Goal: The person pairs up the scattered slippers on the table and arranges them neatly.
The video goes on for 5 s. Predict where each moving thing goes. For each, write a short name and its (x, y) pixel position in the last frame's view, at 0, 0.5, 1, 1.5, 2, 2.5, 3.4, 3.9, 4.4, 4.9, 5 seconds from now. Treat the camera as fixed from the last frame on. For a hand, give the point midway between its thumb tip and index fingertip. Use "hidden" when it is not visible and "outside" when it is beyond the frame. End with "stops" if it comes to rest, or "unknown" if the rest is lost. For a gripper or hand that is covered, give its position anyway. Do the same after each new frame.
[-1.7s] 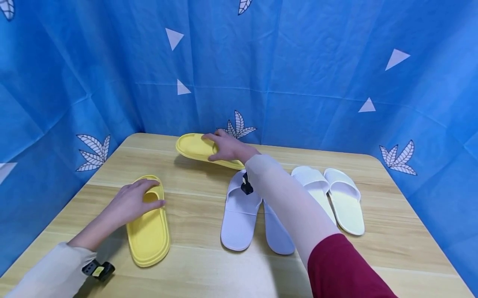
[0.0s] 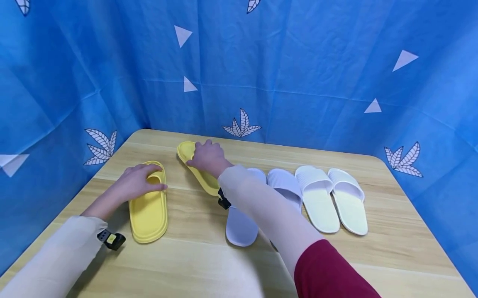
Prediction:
yellow slipper: (149, 203) (148, 201) (150, 199) (150, 199) (151, 199) (155, 198) (166, 197) (174, 195) (178, 194) stops
yellow slipper: (202, 169) (201, 173) (200, 177) (201, 177) (201, 179) (204, 184) (208, 193) (214, 195) stops
left hand: (161, 178) (160, 177) (161, 173) (161, 173) (163, 174) (166, 174) (178, 174) (189, 174) (192, 171) stops
right hand: (189, 154) (187, 155) (178, 158) (177, 164) (176, 166) (181, 167) (192, 171) (198, 172) (198, 172) (205, 172) (205, 172)

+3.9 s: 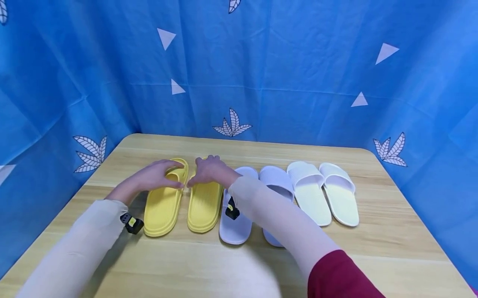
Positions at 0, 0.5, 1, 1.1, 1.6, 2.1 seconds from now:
right hand: (189, 173) (189, 174) (195, 173) (196, 173) (202, 173) (214, 173)

